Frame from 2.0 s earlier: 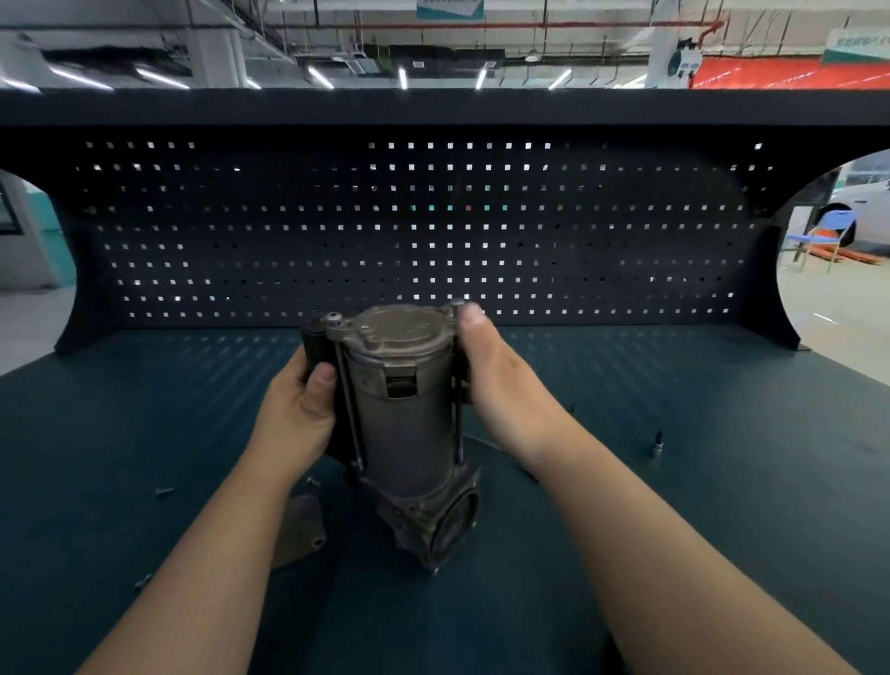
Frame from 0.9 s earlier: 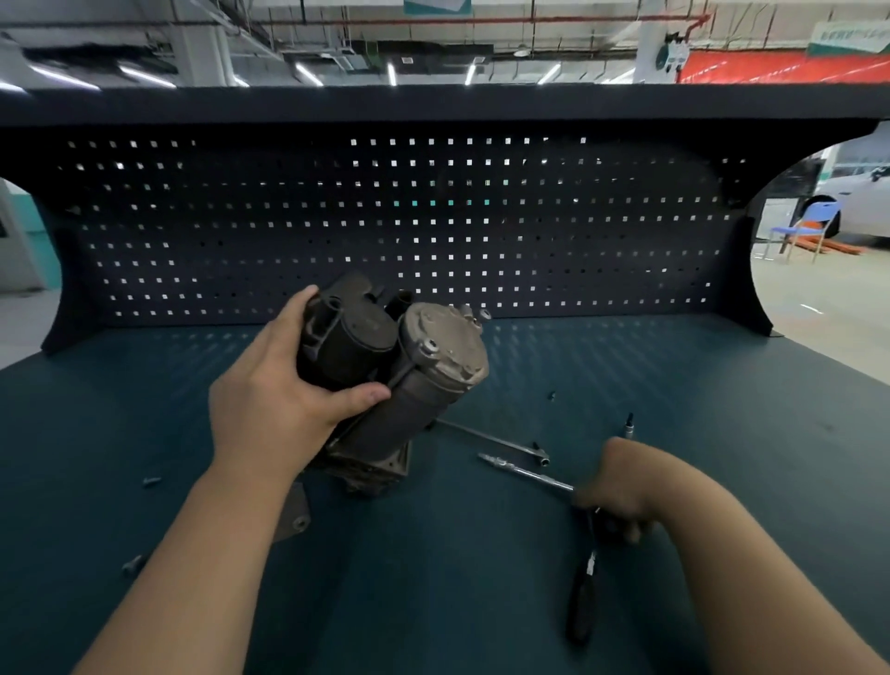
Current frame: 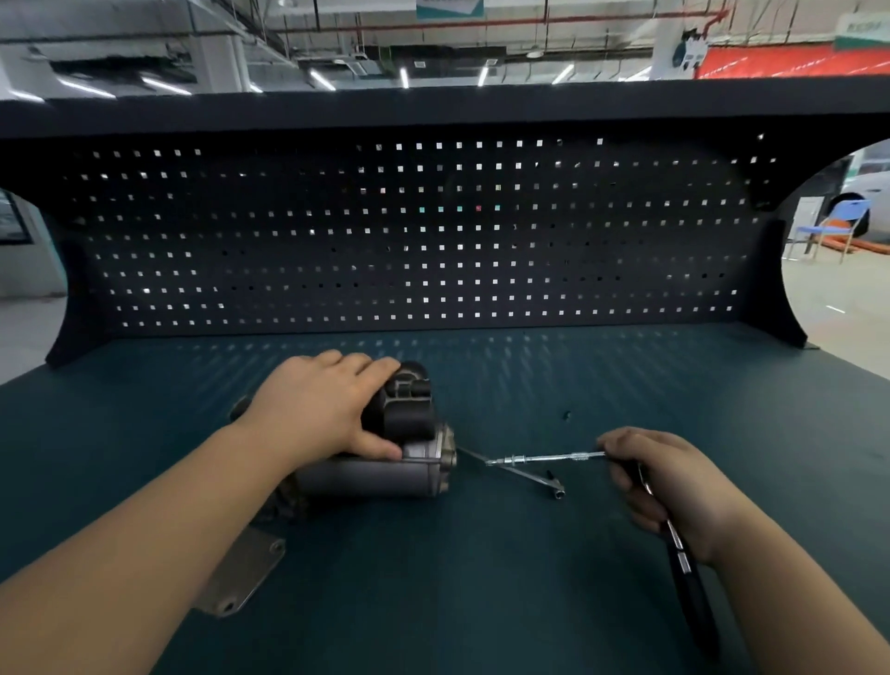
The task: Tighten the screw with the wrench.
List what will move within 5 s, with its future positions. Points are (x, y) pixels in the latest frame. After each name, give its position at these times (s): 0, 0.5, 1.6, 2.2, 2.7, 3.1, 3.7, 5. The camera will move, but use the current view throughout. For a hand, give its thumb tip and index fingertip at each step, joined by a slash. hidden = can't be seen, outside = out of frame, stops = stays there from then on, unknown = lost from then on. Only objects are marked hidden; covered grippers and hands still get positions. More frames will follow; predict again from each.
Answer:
black and gray air compressor: (355, 443) (347, 445) (342, 441) (335, 445) (333, 445) (337, 446) (338, 429) (328, 440)
black-handled ratchet wrench with extension: (633, 463) (607, 487) (614, 507) (597, 495) (600, 535) (605, 527) (594, 505) (588, 509)
left hand: (408, 453)/(401, 347) (409, 463)/(411, 357) (484, 479)/(467, 480) (477, 479)/(455, 480) (477, 488)/(466, 476) (449, 499)/(393, 379) (451, 443)/(427, 401) (459, 484)/(443, 479)
right hand: (605, 447)/(599, 462) (577, 477)/(575, 483) (585, 468)/(572, 521) (615, 527)/(578, 477) (590, 507)/(576, 513) (577, 486)/(567, 519) (560, 480)/(561, 480) (577, 530)/(555, 488)

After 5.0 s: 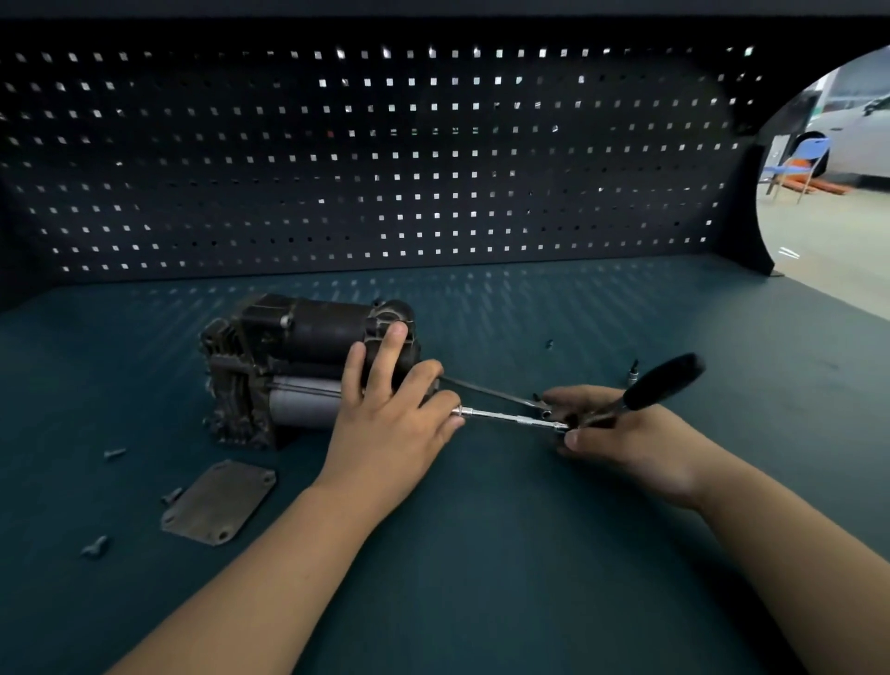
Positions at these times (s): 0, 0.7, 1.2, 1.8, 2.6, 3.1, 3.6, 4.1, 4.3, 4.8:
left hand: (450, 408)/(433, 405) (444, 413)/(420, 408) (455, 417)/(439, 405) (458, 413)/(429, 417) (462, 414)/(430, 414) stops
right hand: (564, 444)/(543, 407) (561, 426)/(555, 407) (563, 392)/(563, 432) (563, 455)/(547, 433) (565, 422)/(551, 400) (560, 393)/(561, 441) (562, 394)/(548, 420) (562, 393)/(560, 420) (561, 416)/(561, 400) (556, 386)/(549, 431)

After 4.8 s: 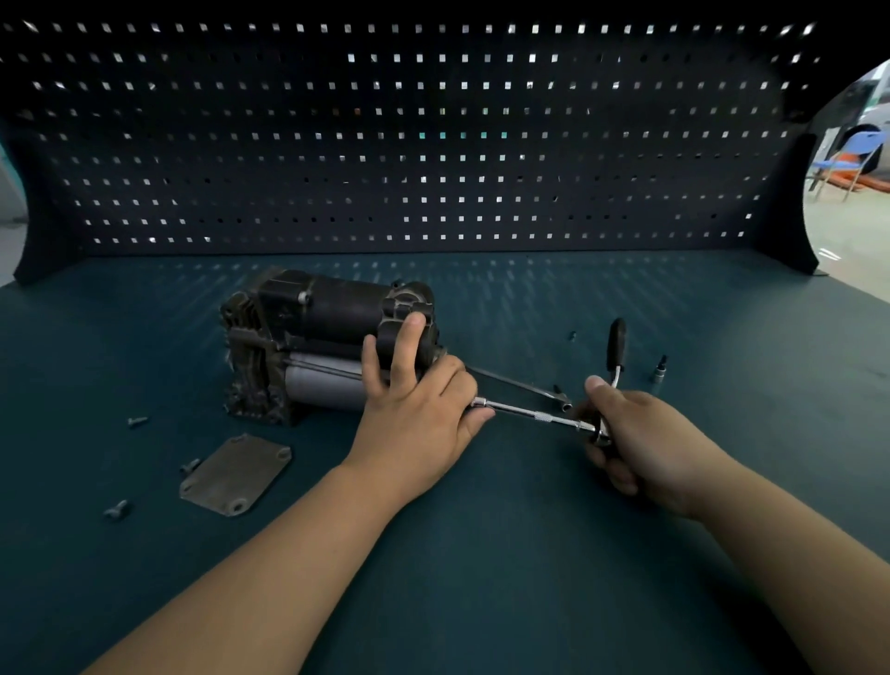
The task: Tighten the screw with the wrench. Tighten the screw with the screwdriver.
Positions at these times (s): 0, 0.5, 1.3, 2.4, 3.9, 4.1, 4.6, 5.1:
black and gray air compressor: (328, 348) (306, 333) (307, 332) (311, 334) (322, 353) (316, 359) (254, 374) (255, 373)
black-handled ratchet wrench with extension: (601, 429) (561, 384) (557, 365) (566, 361) (619, 375) (527, 374) (393, 401) (396, 392)
left hand: (485, 403)/(453, 400) (459, 374)/(433, 374) (456, 370)/(435, 373) (409, 381)/(351, 276) (375, 329)/(401, 292) (365, 370)/(381, 303) (348, 449)/(314, 348) (351, 430)/(315, 342)
right hand: (580, 378)/(569, 425) (554, 407)/(545, 381) (547, 392)/(538, 361) (548, 376)/(545, 355) (592, 339)/(579, 355) (491, 381)/(496, 391) (358, 437)/(360, 411) (354, 407)/(361, 409)

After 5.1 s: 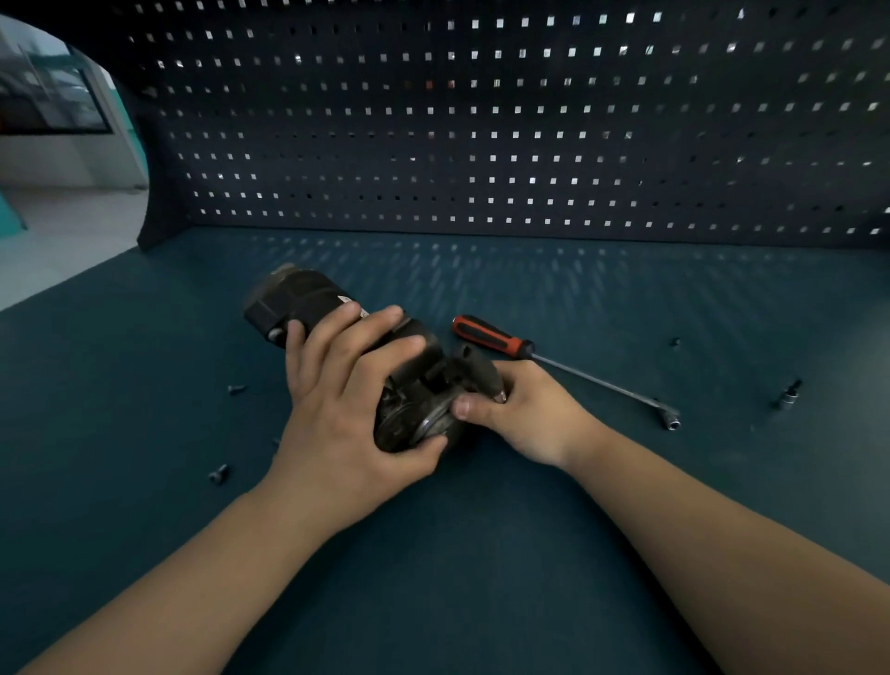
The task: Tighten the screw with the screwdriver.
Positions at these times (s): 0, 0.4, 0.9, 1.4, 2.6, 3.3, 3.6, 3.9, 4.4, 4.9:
black and gray air compressor: (355, 362) (349, 355) (381, 338) (378, 343) (359, 327) stops
black-handled ratchet wrench with extension: (495, 395) (602, 371) (631, 449) (550, 492) stops
red and black flathead screwdriver: (533, 355) (533, 355) (533, 355) (561, 293) (576, 383) (641, 280) (616, 285) (618, 288) (575, 222) (543, 249)
left hand: (443, 429)/(415, 335) (428, 419)/(409, 317) (466, 362)/(454, 281) (457, 366)/(436, 291) (418, 294)/(427, 274) stops
right hand: (445, 403)/(449, 404) (540, 322)/(553, 365) (589, 395)/(625, 406) (533, 289)/(557, 293) (536, 361)/(572, 398) (661, 221)/(630, 251) (635, 230)/(606, 268) (639, 227)/(606, 268) (555, 162)/(561, 209) (508, 191)/(515, 251)

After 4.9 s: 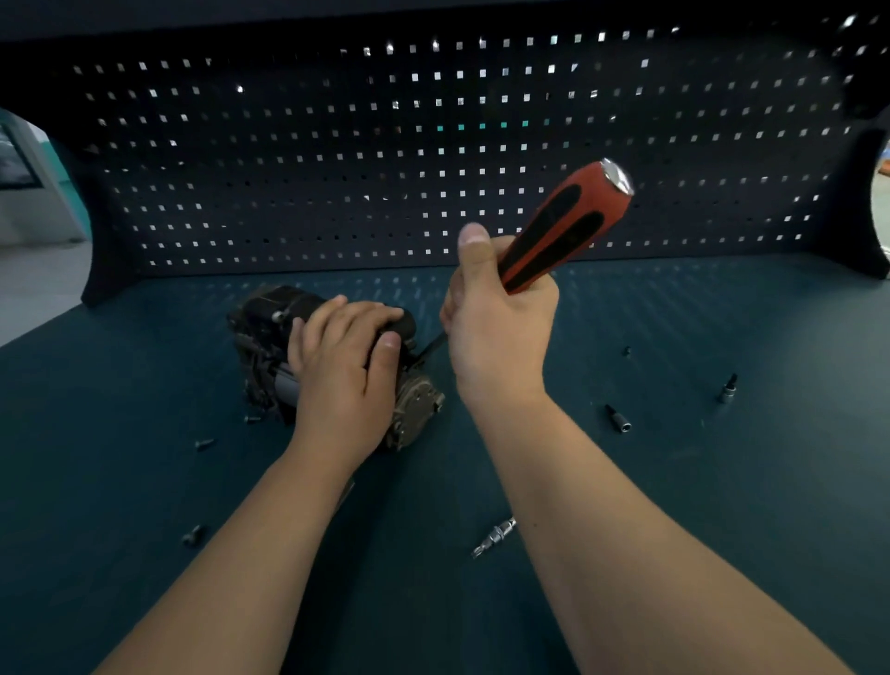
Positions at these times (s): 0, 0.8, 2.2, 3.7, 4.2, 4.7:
black and gray air compressor: (334, 367) (332, 369) (331, 367) (301, 376) (287, 381) (285, 385)
red and black flathead screwdriver: (498, 283) (519, 220) (684, 372) (664, 335) (564, 342) (624, 341)
left hand: (383, 331)/(395, 309) (361, 332)/(376, 303) (358, 284)/(349, 305) (347, 293)/(325, 306) (332, 294)/(315, 311) (331, 297)/(313, 310)
right hand: (461, 233)/(472, 286) (486, 172)/(510, 212) (689, 318)/(672, 337) (664, 296)/(652, 309) (562, 316)/(561, 318) (607, 304)/(599, 317)

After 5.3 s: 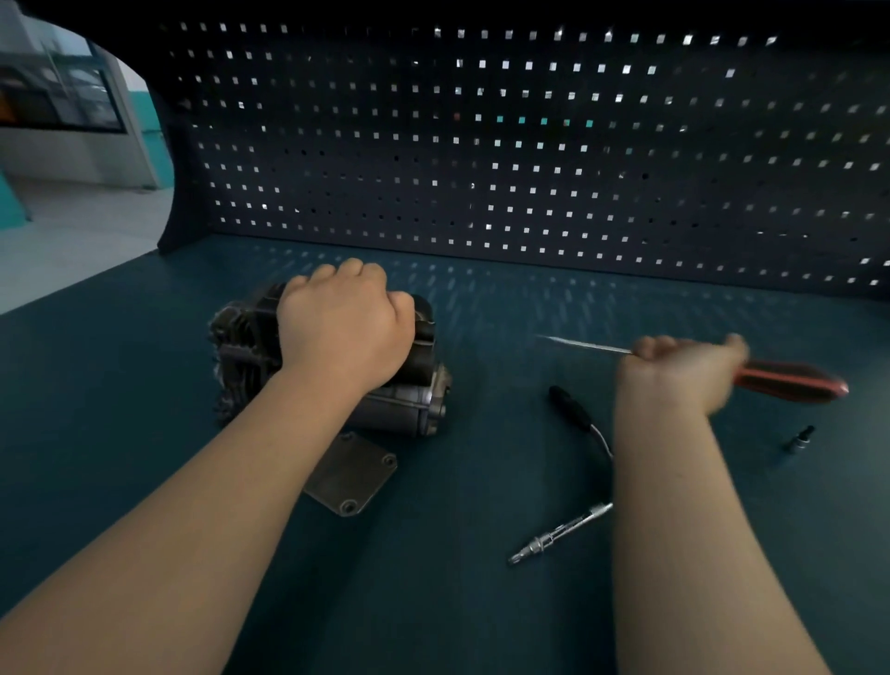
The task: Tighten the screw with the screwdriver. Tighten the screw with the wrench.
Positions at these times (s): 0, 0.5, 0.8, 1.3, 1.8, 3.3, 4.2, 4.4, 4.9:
black and gray air compressor: (330, 360) (327, 365) (366, 380) (400, 409) (397, 417) (393, 419) (404, 420) (402, 419) (396, 421)
black-handled ratchet wrench with extension: (604, 507) (604, 507) (604, 507) (641, 501) (727, 511) (666, 386) (685, 421) (687, 421) (717, 409)
red and black flathead screwdriver: (699, 365) (677, 351) (644, 402) (642, 382) stops
left hand: (387, 283)/(366, 297) (383, 285)/(364, 305) (391, 300)/(392, 320) (417, 339)/(414, 341) (436, 367)/(422, 353) (528, 408)/(519, 378) (499, 399)/(491, 382) stops
right hand: (702, 326)/(688, 347) (672, 301)/(679, 323) (618, 401)/(633, 403) (586, 460)/(620, 451) (646, 444)/(647, 449) (637, 381)/(636, 369) (647, 408)/(647, 393) (644, 409)/(645, 391) (666, 388)/(673, 382)

